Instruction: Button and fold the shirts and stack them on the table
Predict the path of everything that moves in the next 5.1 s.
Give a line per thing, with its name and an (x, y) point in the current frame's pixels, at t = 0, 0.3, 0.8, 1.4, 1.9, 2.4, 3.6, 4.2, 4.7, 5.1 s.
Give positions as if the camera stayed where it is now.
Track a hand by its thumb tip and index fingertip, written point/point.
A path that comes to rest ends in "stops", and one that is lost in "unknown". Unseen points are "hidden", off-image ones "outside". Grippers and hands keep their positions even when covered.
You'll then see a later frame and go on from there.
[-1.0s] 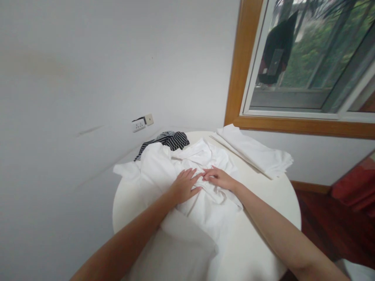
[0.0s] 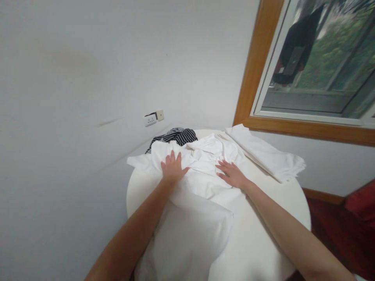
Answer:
white button-up shirt: (196, 199) (202, 200) (208, 210) (208, 222) (217, 217) (219, 214) (217, 207) (214, 209) (218, 211) (218, 212)
left hand: (189, 166)/(181, 154) (184, 179)/(178, 172) (173, 174)/(165, 180) (174, 166)/(175, 166) (195, 141)/(193, 140) (197, 163)/(197, 156) (196, 162)/(196, 154) (198, 165)/(204, 157) stops
right hand: (218, 175)/(216, 167) (226, 182)/(220, 172) (247, 203)/(236, 188) (257, 237)/(245, 222) (263, 243)/(252, 233) (240, 161)/(240, 149) (223, 148)/(225, 148) (202, 168)/(204, 164) (236, 189)/(234, 188) (225, 172)/(223, 175)

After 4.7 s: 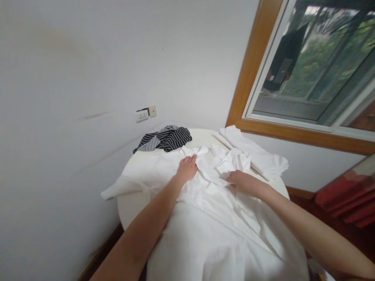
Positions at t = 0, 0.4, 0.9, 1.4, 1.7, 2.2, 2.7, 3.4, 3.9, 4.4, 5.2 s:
white button-up shirt: (212, 209) (212, 210) (210, 208) (214, 207) (212, 207) (211, 208) (208, 207) (201, 204) (202, 203) (202, 195) (201, 188)
left hand: (194, 165)/(196, 155) (194, 166)/(197, 157) (194, 166)/(197, 157) (196, 164)/(197, 157) (195, 164)/(197, 156) (194, 165)/(193, 156) (196, 169)/(192, 161) (189, 164)/(189, 158) (175, 166)/(171, 162) (191, 158)/(191, 153) (190, 158)/(189, 151)
right hand: (230, 188)/(228, 187) (221, 171)/(218, 174) (227, 159)/(228, 159) (241, 146)/(242, 147) (220, 161)/(217, 157) unknown

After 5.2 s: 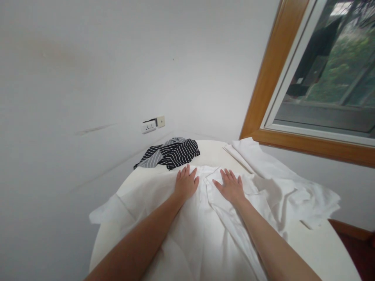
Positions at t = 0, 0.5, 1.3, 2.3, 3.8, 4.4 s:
white button-up shirt: (208, 220) (208, 221) (208, 221) (212, 238) (213, 232) (212, 233)
left hand: (197, 177)/(196, 168) (197, 177)/(196, 169) (197, 177)/(196, 169) (200, 183)/(199, 174) (203, 185)/(208, 183) (206, 184)/(206, 183)
right hand: (214, 180)/(222, 170) (215, 180)/(222, 171) (215, 180)/(222, 171) (221, 186)/(226, 176) (216, 183)/(213, 182) (215, 183)/(213, 182)

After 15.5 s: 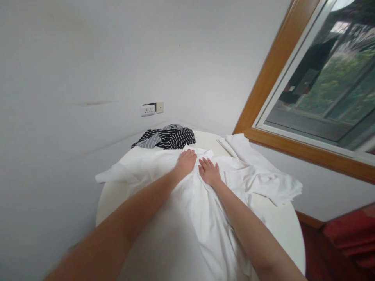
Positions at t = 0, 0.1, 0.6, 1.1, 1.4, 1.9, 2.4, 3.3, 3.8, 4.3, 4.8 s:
left hand: (194, 159)/(196, 160) (192, 160)/(194, 161) (192, 171)/(195, 170) (192, 171)/(196, 170) (192, 171)/(196, 170) (196, 173)/(196, 171) (196, 171)/(194, 171) (194, 168)/(194, 171) (192, 167)/(193, 172) stops

